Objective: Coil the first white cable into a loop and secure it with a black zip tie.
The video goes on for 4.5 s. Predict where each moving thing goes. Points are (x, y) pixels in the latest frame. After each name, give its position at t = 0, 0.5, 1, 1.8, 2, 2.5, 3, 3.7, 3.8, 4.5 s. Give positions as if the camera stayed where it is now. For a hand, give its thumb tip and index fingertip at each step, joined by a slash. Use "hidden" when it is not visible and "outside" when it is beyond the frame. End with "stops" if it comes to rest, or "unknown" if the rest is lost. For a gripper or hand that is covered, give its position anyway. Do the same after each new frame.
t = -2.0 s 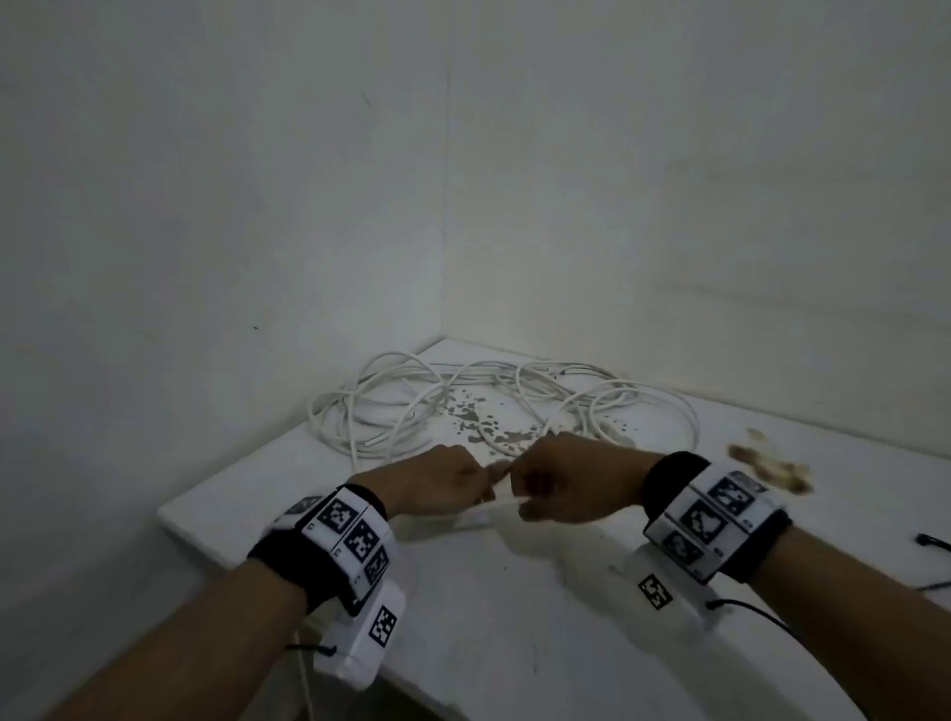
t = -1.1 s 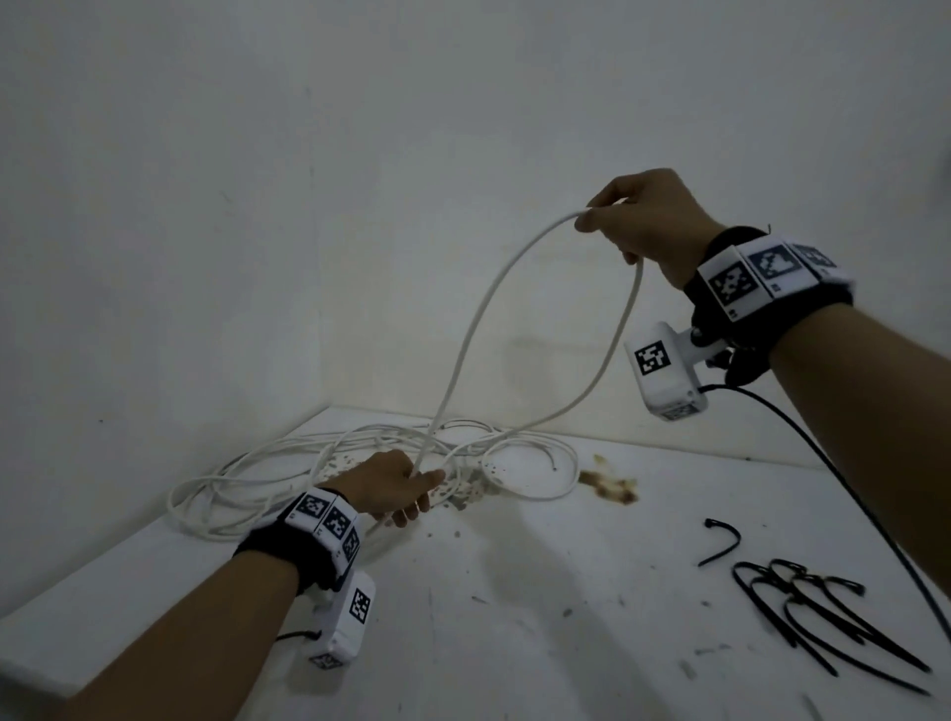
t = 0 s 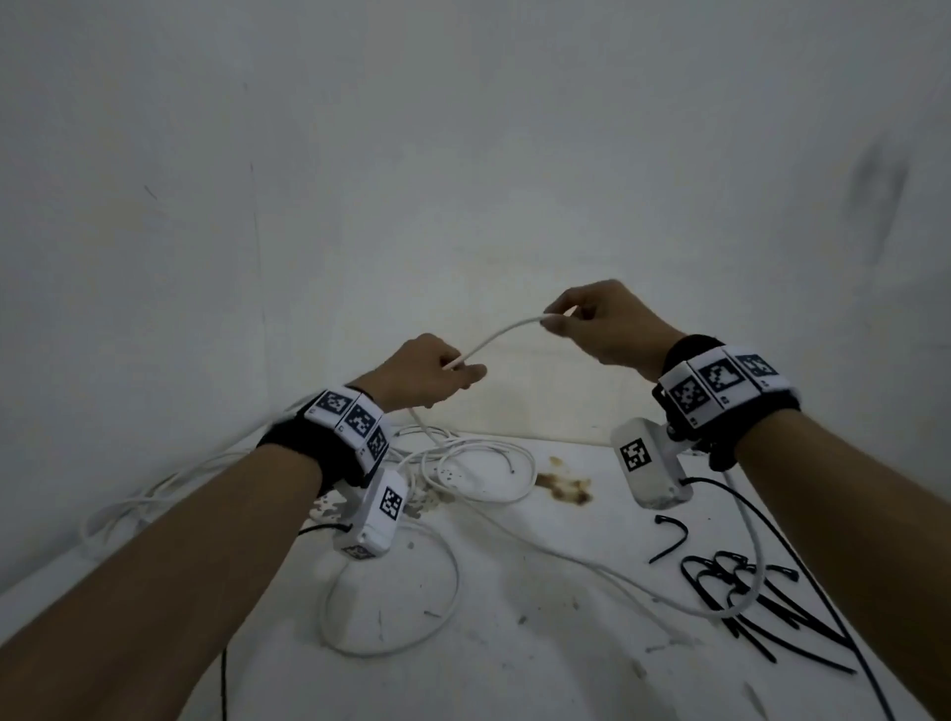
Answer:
white cable: (520, 323) (494, 282) (485, 480) (538, 424) (551, 426) (555, 465) (554, 460) (521, 453) (520, 446) (555, 419)
left hand: (486, 370)/(466, 390) (411, 358)/(410, 392) (510, 388)/(527, 399) (519, 380)/(509, 422) (502, 370)/(499, 410) (556, 384)/(526, 415) (538, 401)/(501, 418) (493, 389)/(466, 419) (491, 386)/(467, 416) (500, 371)/(484, 406)
right hand: (543, 321)/(544, 331) (575, 311)/(572, 322) (494, 489)/(503, 508) (576, 388)/(577, 408) (558, 421)/(558, 426) (579, 411)/(582, 400) (566, 401)/(592, 418) (585, 409)/(623, 434) (593, 400)/(625, 427) (574, 405)/(553, 408)

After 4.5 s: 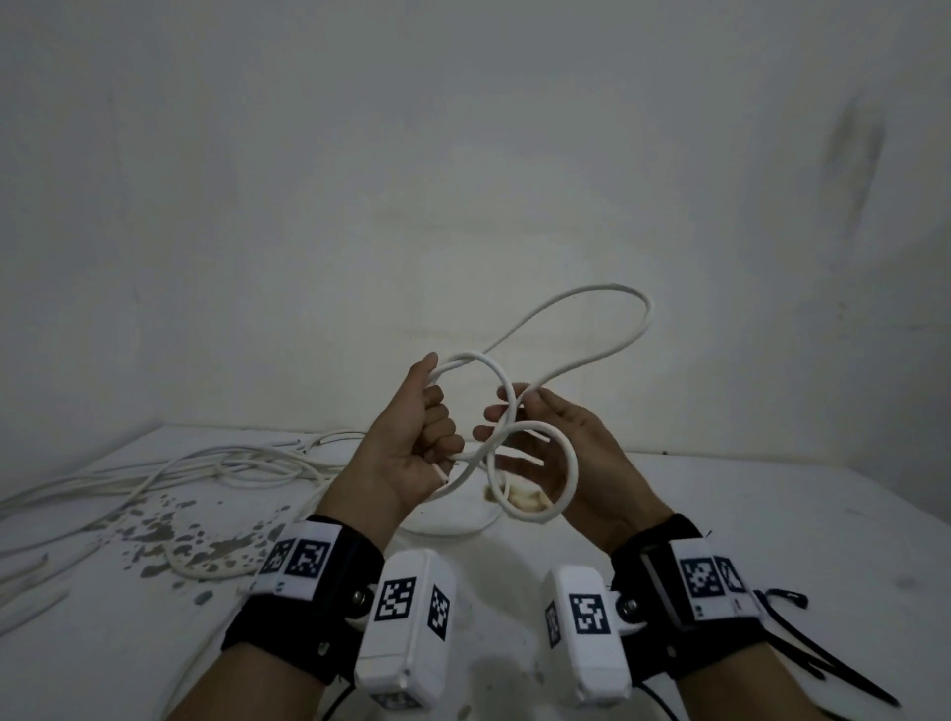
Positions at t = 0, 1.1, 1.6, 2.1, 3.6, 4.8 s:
white cable: (508, 416) (412, 393) (458, 411) (435, 401) (415, 394) (417, 428)
left hand: (434, 354)/(411, 401) (307, 345)/(300, 395) (405, 362)/(367, 391) (377, 345)/(358, 375) (351, 334)/(317, 363) (410, 361)/(418, 385)
right hand: (534, 397)/(506, 402) (607, 370)/(613, 398) (526, 409)/(526, 327) (523, 476)/(549, 506) (512, 386)/(519, 392) (433, 396)/(469, 452)

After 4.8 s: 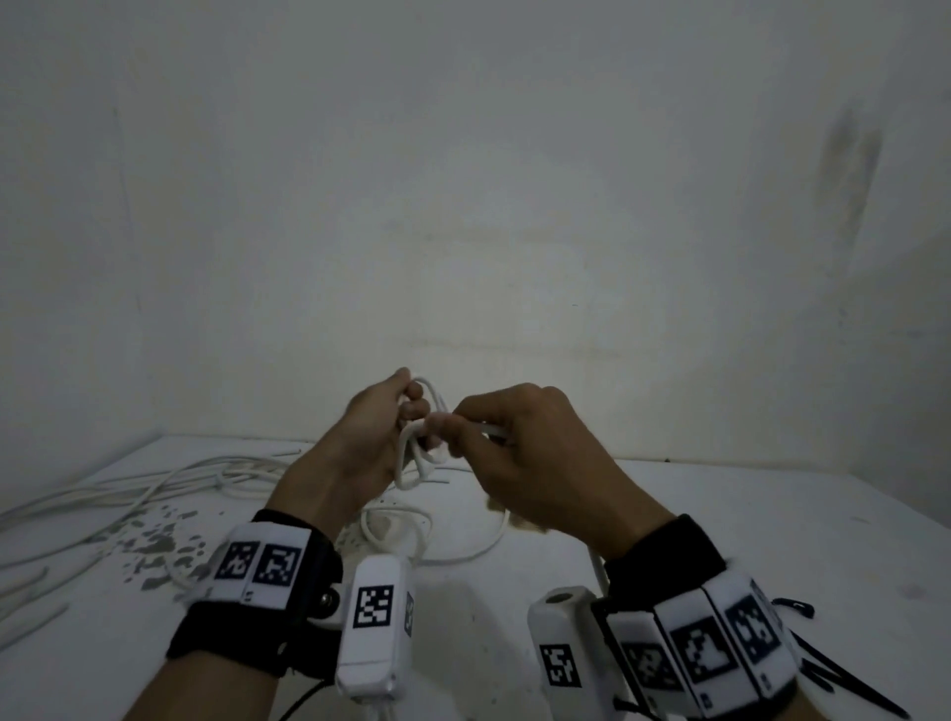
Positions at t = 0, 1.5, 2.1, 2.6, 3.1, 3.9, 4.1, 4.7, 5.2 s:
white cable: (419, 439) (491, 434) (472, 439) (477, 436) (475, 437) (400, 424) (396, 416) (385, 400) (431, 410)
left hand: (412, 371)/(420, 395) (454, 350)/(427, 406) (452, 364)/(420, 416) (450, 364)/(426, 417) (436, 378)/(417, 425) (330, 365)/(327, 412) (318, 354)/(321, 399) (297, 339)/(311, 381) (366, 346)/(374, 377)
right hand: (436, 407)/(471, 463) (527, 387)/(509, 440) (488, 454)/(504, 451) (534, 415)/(533, 452) (538, 376)/(532, 398) (553, 416)/(558, 438) (534, 448)/(550, 456) (522, 432)/(541, 444) (457, 508)/(482, 512)

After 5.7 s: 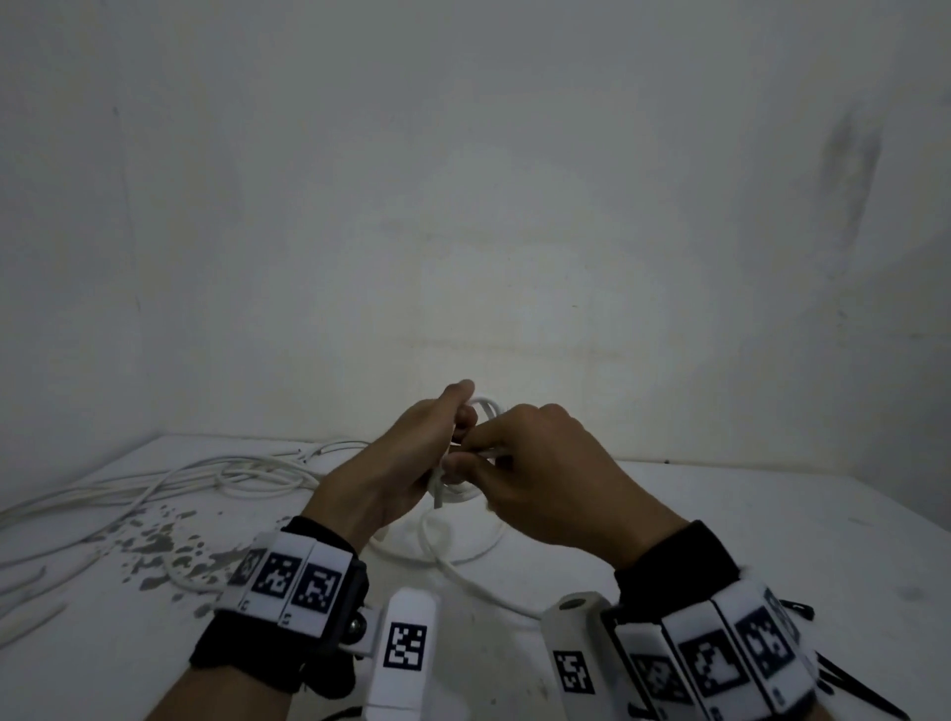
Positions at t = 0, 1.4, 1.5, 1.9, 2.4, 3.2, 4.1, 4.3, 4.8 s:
white cable: (468, 446) (504, 463) (498, 463) (491, 478) (453, 443) (423, 434) (388, 428) (378, 430) (407, 419)
left hand: (472, 381)/(471, 428) (517, 394)/(469, 434) (502, 391)/(453, 434) (485, 405)/(442, 444) (443, 379)/(406, 423) (390, 372)/(366, 416) (339, 380)/(329, 421) (314, 382)/(321, 417) (343, 376)/(359, 397)
right hand: (442, 456)/(450, 472) (539, 429)/(537, 401) (521, 439)/(524, 446) (503, 440)/(519, 442) (533, 420)/(555, 436) (565, 428)/(592, 457) (569, 390)/(578, 417) (558, 420)/(547, 421) (517, 390)/(544, 441)

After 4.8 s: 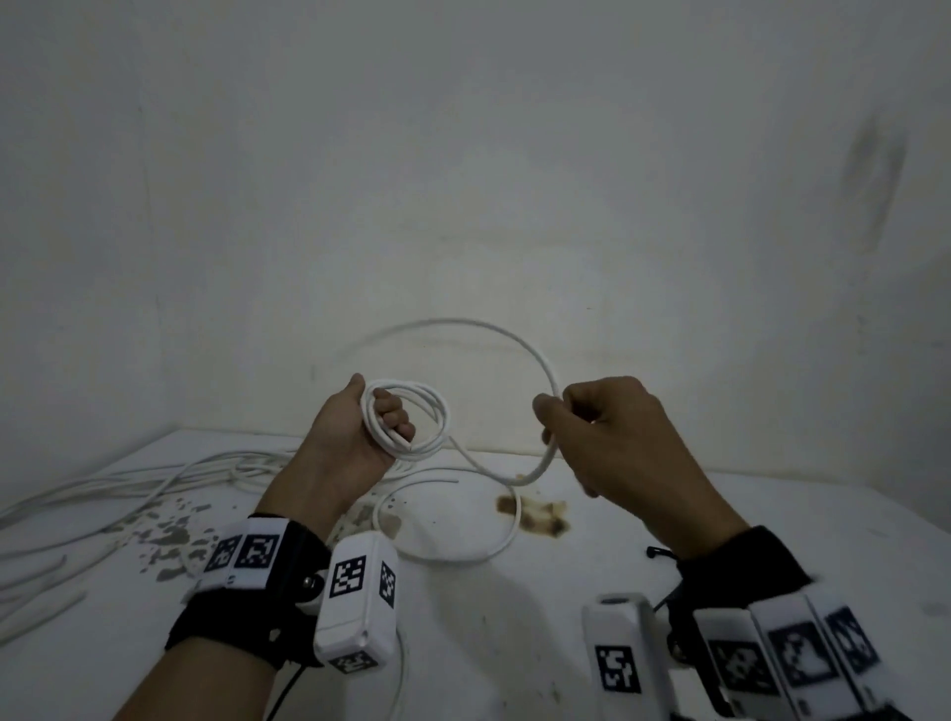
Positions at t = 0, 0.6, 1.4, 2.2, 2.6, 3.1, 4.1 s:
white cable: (423, 419) (501, 463) (492, 448) (476, 447) (481, 448) (490, 449) (494, 444)
left hand: (359, 375)/(376, 396) (493, 396)/(506, 433) (462, 367)/(443, 412) (456, 380)/(445, 437) (461, 380)/(441, 436) (467, 376)/(441, 428) (455, 366)/(448, 422)
right hand: (535, 393)/(560, 444) (530, 387)/(517, 410) (564, 436)/(587, 428) (548, 405)/(540, 407) (554, 379)/(546, 384) (609, 366)/(598, 368) (522, 451)/(528, 430)

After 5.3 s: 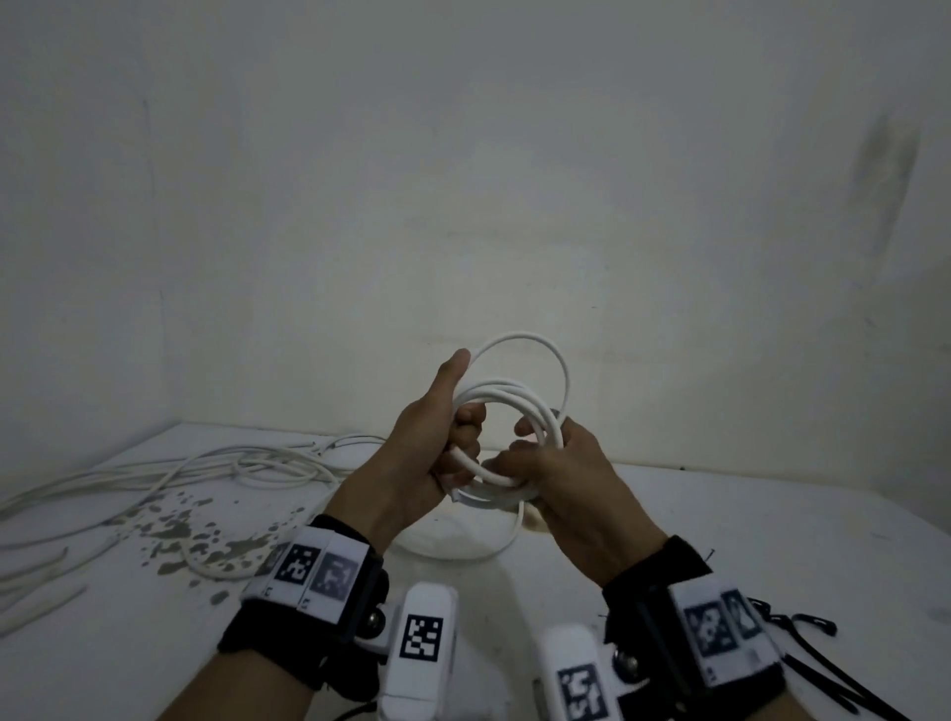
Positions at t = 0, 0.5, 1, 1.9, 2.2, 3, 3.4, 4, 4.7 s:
white cable: (505, 434) (465, 428) (417, 418) (495, 401) (497, 426) (504, 439) (508, 445) (520, 445) (524, 436)
left hand: (476, 357)/(464, 424) (426, 357)/(412, 405) (367, 359)/(373, 394) (469, 348)/(529, 426) (477, 337)/(551, 428) (480, 379)/(485, 424) (507, 396)/(489, 433) (506, 355)/(516, 431) (498, 372)/(527, 411)
right hand: (494, 471)/(519, 441) (521, 478)/(513, 416) (491, 464)/(471, 464) (480, 407)/(479, 423) (488, 411)/(521, 403) (530, 406)/(535, 403) (530, 407)/(531, 410) (519, 398)/(542, 412) (543, 389)/(561, 412)

